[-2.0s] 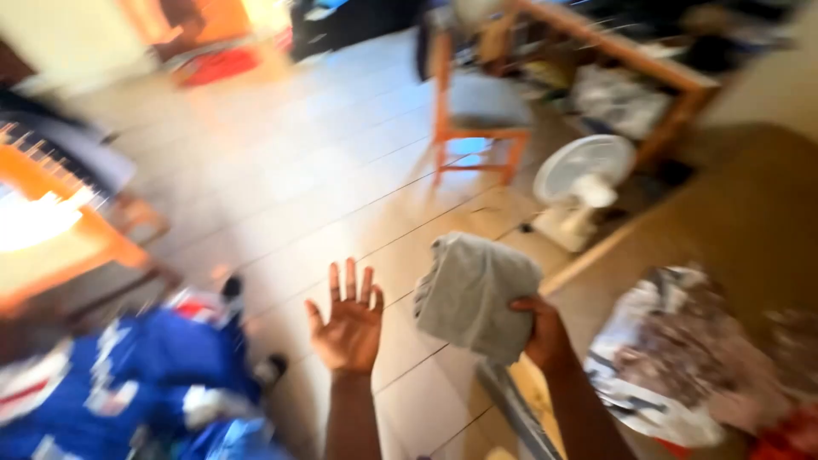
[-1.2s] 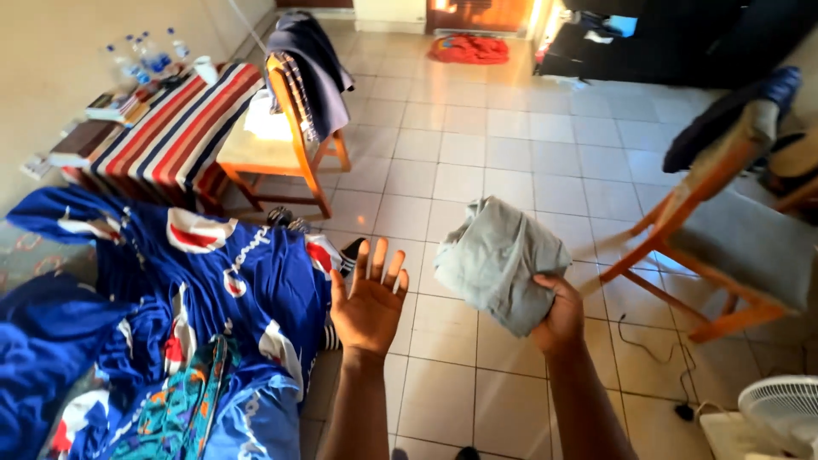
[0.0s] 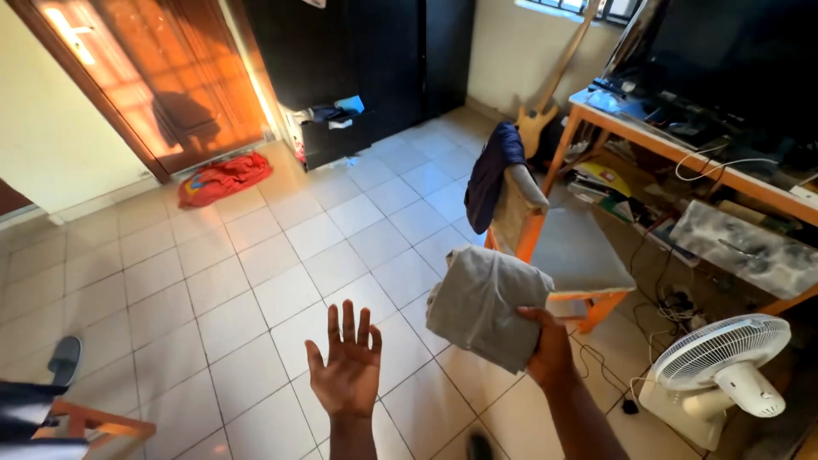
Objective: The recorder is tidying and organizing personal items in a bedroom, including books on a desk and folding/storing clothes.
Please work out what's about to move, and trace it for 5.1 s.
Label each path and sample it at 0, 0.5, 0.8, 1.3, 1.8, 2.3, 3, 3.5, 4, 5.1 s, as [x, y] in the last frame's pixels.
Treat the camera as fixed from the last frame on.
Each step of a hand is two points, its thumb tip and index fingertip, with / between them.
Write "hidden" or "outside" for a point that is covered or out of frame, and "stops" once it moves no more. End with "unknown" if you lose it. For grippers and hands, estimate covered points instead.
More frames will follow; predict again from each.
folded light grey garment: [488, 307] [437, 194] [434, 164] [442, 116] [454, 99] [449, 56] [471, 33] [461, 13] [437, 13] [384, 18]
black wardrobe door draped with towels: [300, 51] [300, 51] [300, 51] [300, 51] [300, 51] [300, 51] [300, 51] [300, 51] [279, 13] [274, 15]
left hand: [306, 338]/[335, 306] [296, 214]/[314, 191] [308, 170]/[323, 150] [339, 96]/[352, 84] [360, 76]/[375, 70] [366, 34]/[377, 29] [400, 16]/[410, 10] outside outside [274, 4]/[268, 3]
right hand: [523, 310]/[510, 296] [465, 185]/[457, 181] [460, 153]/[450, 153] [460, 106]/[455, 104] [465, 88]/[464, 88] [461, 46]/[458, 47] [479, 24]/[476, 26] [467, 3]/[464, 5] [445, 2]/[442, 7] [392, 8]/[386, 13]

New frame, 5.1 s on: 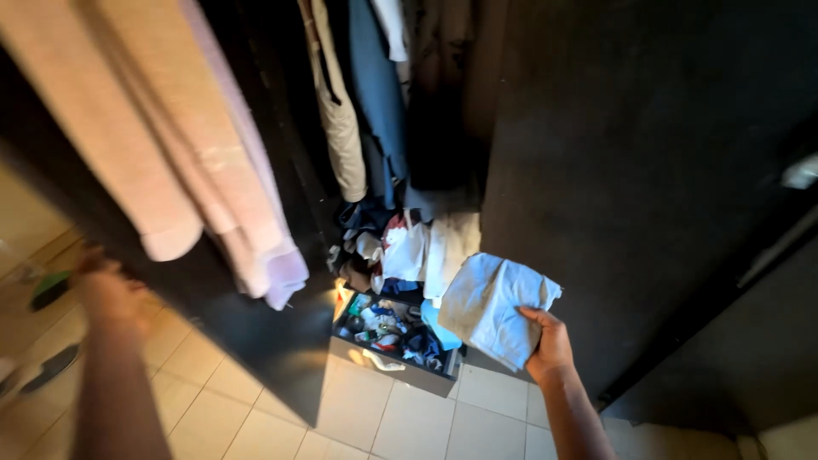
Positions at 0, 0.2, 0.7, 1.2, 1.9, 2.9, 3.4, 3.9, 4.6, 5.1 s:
folded light grey garment: [497, 308] [505, 307] [443, 318] [438, 321] [441, 188] [454, 138] [454, 138] [454, 138] hidden hidden
black wardrobe door draped with towels: [204, 230] [176, 209] [176, 209] [176, 209] [176, 209] [176, 209] [176, 209] [321, 188] [387, 156] [398, 132]
left hand: [100, 259]/[101, 247] [81, 255]/[83, 251] [219, 267]/[232, 260] [275, 274]/[313, 272] [316, 188]/[346, 191] [380, 193]/[404, 201] [407, 249]/[443, 261] [343, 340]/[372, 359] [310, 303]/[348, 294] [359, 258]/[391, 243]
right hand: [522, 309]/[511, 301] [530, 310]/[522, 300] [465, 318]/[457, 309] [453, 320]/[454, 310] [446, 195]/[441, 190] [445, 236]/[436, 237] [469, 269]/[458, 267] [323, 285]/[345, 246] [445, 231]/[457, 236] [465, 267]/[462, 267]

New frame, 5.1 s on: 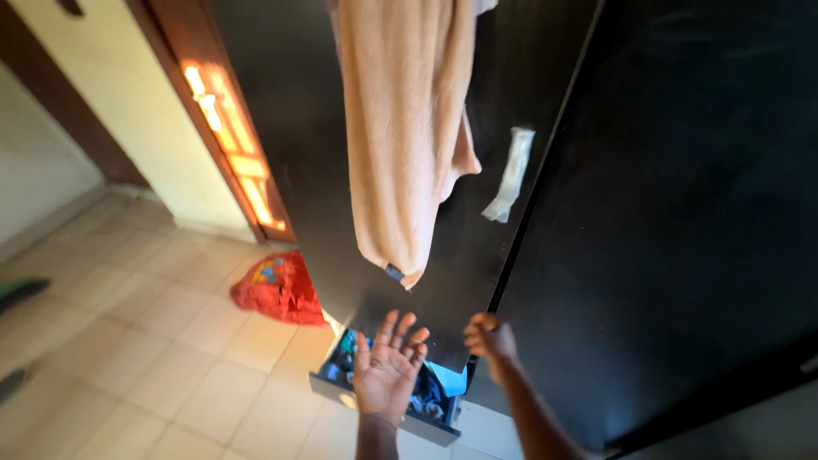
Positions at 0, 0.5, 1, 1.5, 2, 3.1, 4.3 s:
left hand: [357, 334]/[395, 313] outside unknown
right hand: [473, 323]/[470, 322] outside outside unknown

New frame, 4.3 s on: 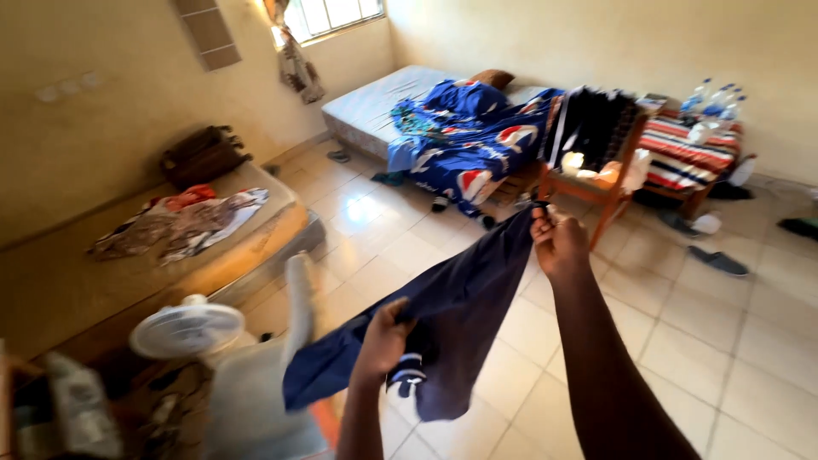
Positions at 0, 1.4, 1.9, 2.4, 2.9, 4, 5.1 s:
navy garment with white stripes: [441, 319] [470, 190] [449, 176] [428, 117] [422, 138] [388, 78] [372, 80]
left hand: [414, 318]/[415, 308] [427, 92]/[431, 92] [399, 129]/[393, 145] [393, 84]/[393, 69] [381, 118]/[380, 128] [379, 63]/[383, 63] [355, 77]/[359, 85]
right hand: [553, 207]/[548, 206] [541, 181]/[536, 183] [506, 128]/[507, 129] [483, 96]/[473, 96] [466, 108]/[459, 114] [385, 80]/[390, 71] [370, 49]/[368, 52]

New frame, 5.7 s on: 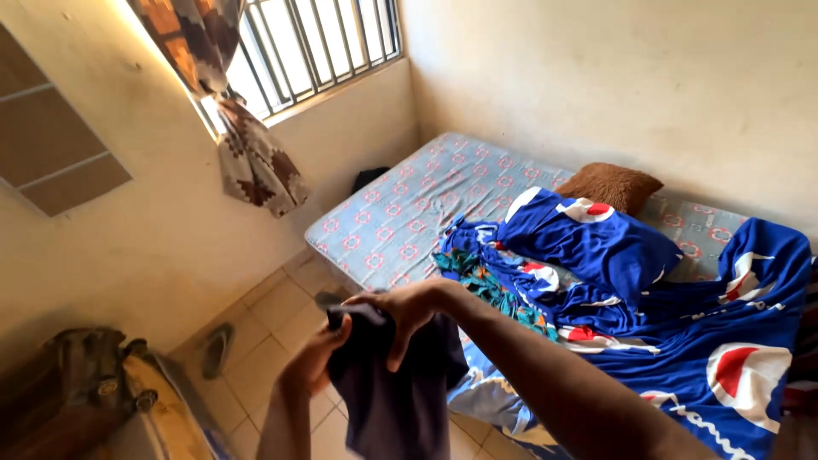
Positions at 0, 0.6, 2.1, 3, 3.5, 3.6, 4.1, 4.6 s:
navy garment with white stripes: [396, 373] [364, 309] [184, 195] [23, 275] outside outside outside outside
left hand: [344, 319]/[365, 314] [269, 307]/[278, 314] [165, 238]/[191, 242] [42, 294]/[62, 292] [4, 438]/outside outside outside outside
right hand: [397, 366]/[343, 303] [355, 268]/[346, 263] [132, 177]/[126, 156] [1, 179]/outside outside outside outside outside

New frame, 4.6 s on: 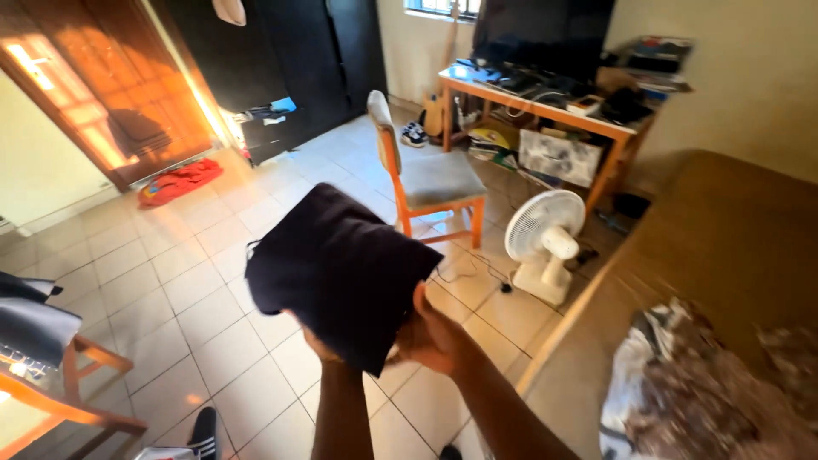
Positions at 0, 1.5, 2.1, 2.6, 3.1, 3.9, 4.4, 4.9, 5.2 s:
navy garment with white stripes: [340, 275] [348, 88] [322, 59] [323, 46] [337, 31] [355, 2] outside outside outside
left hand: [337, 298]/[361, 275] [232, 87]/[246, 81] [221, 41]/[238, 35] [235, 34]/[249, 30] [263, 9]/[275, 5] outside outside outside outside
right hand: [419, 286]/[373, 287] [364, 91]/[356, 87] [335, 57]/[329, 57] [332, 43]/[333, 41] [343, 29]/[344, 30] [360, 1]/[360, 0] outside outside outside

